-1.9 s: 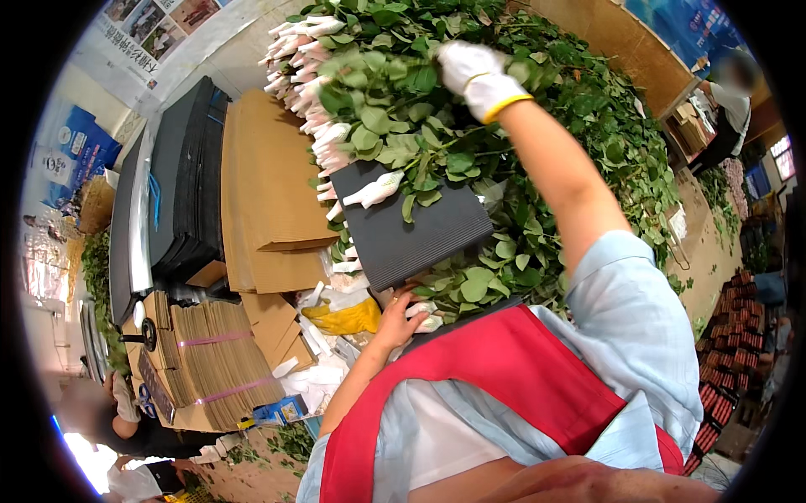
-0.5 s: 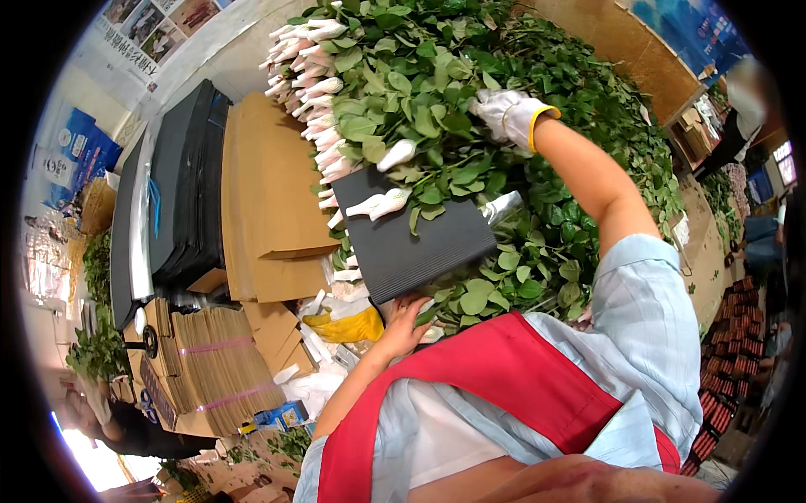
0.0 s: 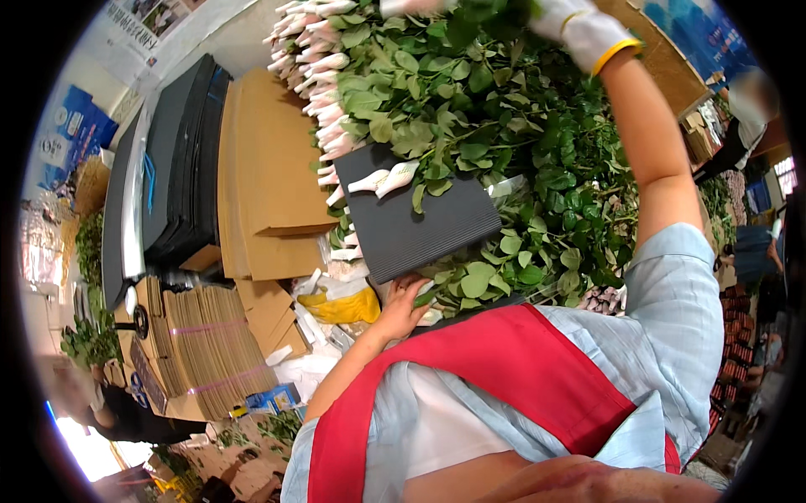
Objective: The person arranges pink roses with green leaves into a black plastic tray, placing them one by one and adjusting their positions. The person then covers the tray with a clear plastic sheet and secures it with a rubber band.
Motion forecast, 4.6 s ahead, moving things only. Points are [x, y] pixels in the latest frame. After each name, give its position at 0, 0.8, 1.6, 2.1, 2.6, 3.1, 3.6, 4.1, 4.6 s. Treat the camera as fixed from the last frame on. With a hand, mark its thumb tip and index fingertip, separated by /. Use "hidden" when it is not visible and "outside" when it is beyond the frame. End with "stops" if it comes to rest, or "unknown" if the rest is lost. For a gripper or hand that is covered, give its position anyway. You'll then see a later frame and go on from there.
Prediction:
pink rose with leafy stem: [510, 13] [433, 45] [563, 72] [545, 64] [481, 22] [528, 33] [565, 46] outside [676, 29]
left hand: [428, 306]/[428, 278] [426, 303]/[419, 273] [431, 296]/[427, 267] [429, 297]/[421, 263] [424, 299]/[425, 271] [423, 275]/[427, 256] [392, 139]/[386, 117] [390, 145]/[386, 131] [375, 123]/[369, 108]
right hand: [539, 17]/[529, 7] [468, 36]/[463, 32] [630, 74]/[619, 58] [599, 77]/[590, 59] [510, 43]/[514, 38] [523, 30]/[521, 19] [592, 58]/[585, 25] [611, 11]/[603, 2] [688, 103]/[683, 97]

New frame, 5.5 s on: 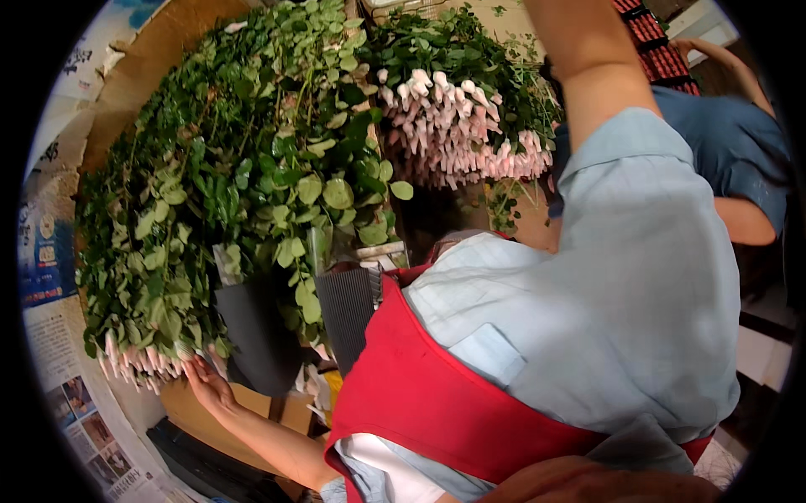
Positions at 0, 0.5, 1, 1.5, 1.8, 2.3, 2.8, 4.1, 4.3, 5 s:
pink rose with leafy stem: outside [648, 52] [583, 96] [617, 151] hidden hidden hidden hidden hidden hidden
pink rose with leafy stem: hidden hidden hidden hidden hidden [141, 257] [93, 290] [309, 273] [296, 276] [297, 277]
left hand: [184, 363]/[185, 355] [180, 368]/[182, 361] [183, 372]/[184, 361] [176, 367]/[177, 353] [180, 373]/[178, 361] [168, 347]/[149, 338] [349, 334]/[330, 327] [348, 325]/[319, 325] [346, 326]/[315, 326] [355, 321]/[327, 320]
right hand: outside [531, 20]/[542, 17] [564, 102]/[572, 103] [577, 151]/[583, 155] [569, 136]/[575, 138] [172, 265]/[129, 262] [63, 300]/[61, 327] [304, 293]/[300, 307] [291, 292]/[282, 302] [300, 292]/[287, 306]

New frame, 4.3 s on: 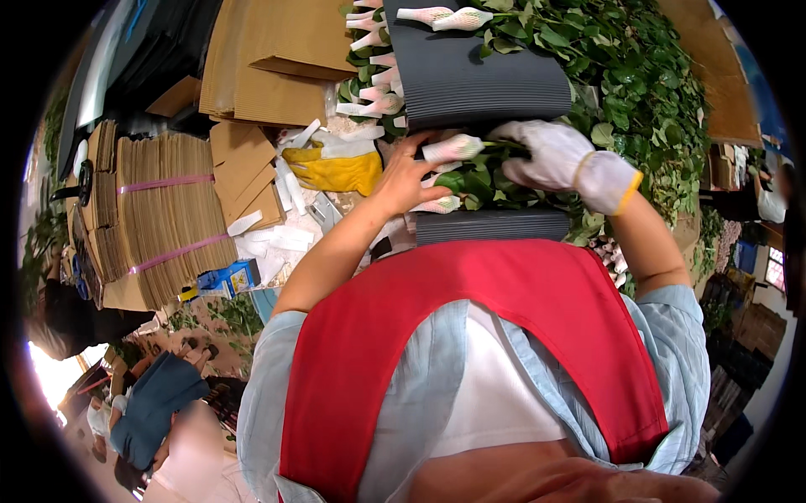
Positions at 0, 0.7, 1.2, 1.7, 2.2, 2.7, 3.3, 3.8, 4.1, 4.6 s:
pink rose with leafy stem: [523, 151] [516, 148] [490, 156] [592, 164] [599, 58] [599, 58] [599, 58] [599, 58] [553, 25] [707, 78]
pink rose with leafy stem: hidden hidden hidden hidden outside outside hidden [499, 146] stops
left hand: [443, 188]/[448, 152] [440, 193]/[445, 161] [432, 197]/[441, 165] [435, 198]/[443, 168] [440, 193]/[443, 161] [441, 189]/[444, 153] [444, 184]/[440, 146] [444, 190]/[450, 155] stops
right hand: [524, 156]/[503, 132] [513, 158]/[497, 136] [475, 155]/[469, 140] [587, 149]/[576, 132] outside unknown

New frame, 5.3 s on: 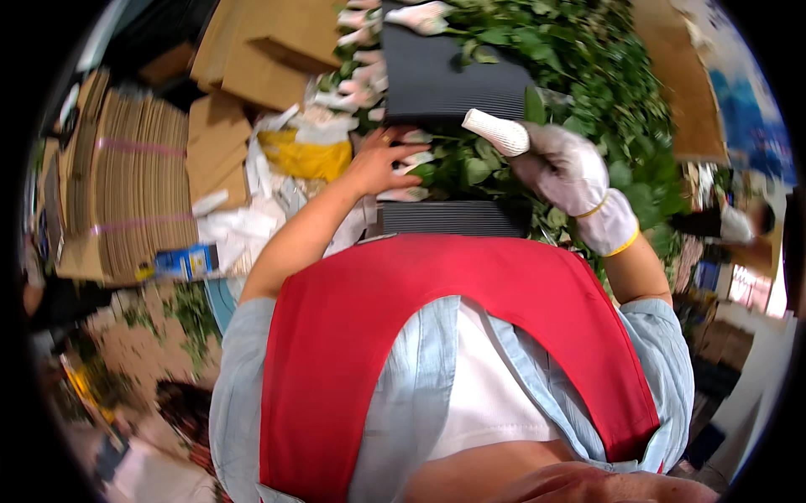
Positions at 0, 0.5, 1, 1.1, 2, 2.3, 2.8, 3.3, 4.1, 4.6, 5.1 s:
pink rose with leafy stem: [586, 170] [481, 178] [472, 183] [472, 183] [472, 183] hidden hidden hidden hidden hidden hidden
pink rose with leafy stem: hidden hidden hidden hidden [457, 168] [575, 125] [480, 154] [530, 138] [457, 164] [456, 153] [529, 57]
white foam net sleeves: [413, 157] [403, 162] [337, 150] [293, 184] stops
left hand: [412, 179]/[425, 147] [397, 146]/[382, 146] [326, 141]/[323, 142] [313, 162]/[300, 149] [372, 199]/[386, 166] [415, 205]/[426, 168] [413, 206]/[424, 168] [410, 205]/[428, 173] [412, 209]/[421, 176] [415, 189]/[424, 164] [416, 171]/[424, 143]
right hand: [531, 160]/[523, 134] [454, 180]/[435, 146] [454, 177]/[433, 149] [447, 180]/[427, 149] [452, 183]/[430, 153] [554, 119]/[543, 99] [459, 177]/[457, 165] [512, 140]/[517, 135] [444, 167]/[449, 159] [433, 146]/[436, 139] [512, 43]/[525, 48]

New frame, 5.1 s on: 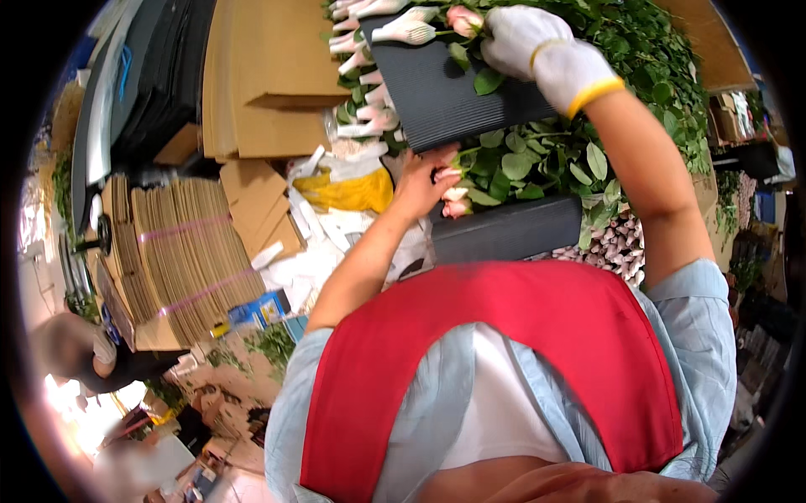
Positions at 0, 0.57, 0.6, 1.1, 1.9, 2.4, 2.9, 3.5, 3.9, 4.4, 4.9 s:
black corrugated wrapping sheet: [453, 98] [453, 98] [453, 98] [453, 98] [471, 82] [512, 232] [496, 211] [465, 150] [506, 195] [506, 135] [506, 135]
small brown cardboard piece: hidden hidden hidden [254, 199] [254, 199] [254, 199] [254, 199] [257, 221] [470, 158] [463, 176] [451, 157]
pink rose with leafy stem: [523, 35] [499, 137] [498, 137] [481, 132] [481, 132] hidden hidden hidden hidden hidden hidden
left hand: [455, 179]/[453, 150] [456, 186]/[451, 161] [456, 186]/[451, 160] [427, 182]/[420, 159] [458, 178]/[457, 154] [428, 230]/[449, 210] [437, 229]/[444, 215] [449, 223]/[449, 209] [447, 227]/[453, 215] [427, 238]/[435, 219] [452, 222]/[450, 194]
right hand: [500, 27]/[514, 26] [472, 146]/[463, 139] [471, 145]/[463, 139] [507, 135]/[497, 126] outside [476, 184]/[455, 172] [494, 187]/[472, 167] [267, 222]/[269, 215] [492, 164]/[477, 151] [483, 171]/[490, 168] [468, 168]/[466, 155]

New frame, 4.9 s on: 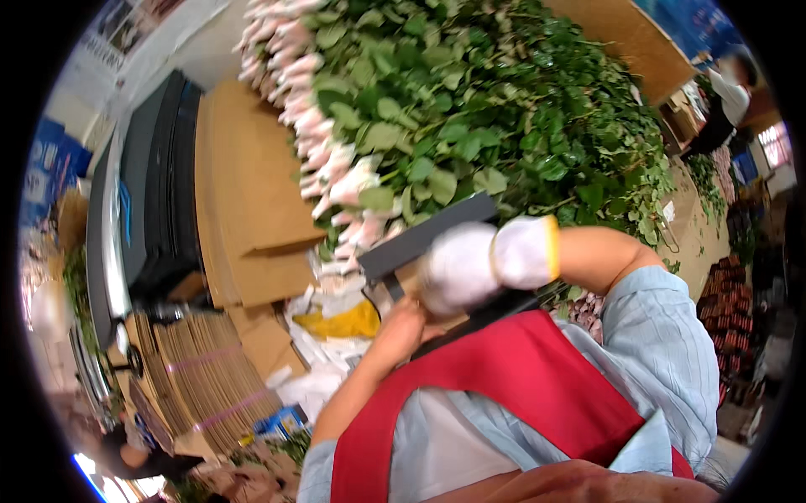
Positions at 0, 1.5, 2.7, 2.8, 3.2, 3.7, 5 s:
pink rose with leafy stem: hidden [499, 286] [501, 284] [500, 285] [495, 284] [492, 304] [492, 304]
pink rose with leafy stem: hidden [444, 105] [482, 158] [466, 143] stops
pink rose with leafy stem: hidden hidden hidden [413, 108] [402, 55] [518, 244] [512, 276]
left hand: [435, 333]/[430, 308] [438, 343]/[442, 324] [439, 337]/[442, 321] [438, 340]/[441, 323] [430, 342]/[435, 324] [435, 330]/[436, 315] [423, 326]/[427, 301]
right hand: [435, 296]/[434, 282] [462, 132]/[464, 128] [507, 165]/[479, 145] [499, 137]/[474, 116] [415, 48]/[422, 53] [563, 233]/[555, 225] [551, 282]/[551, 277]

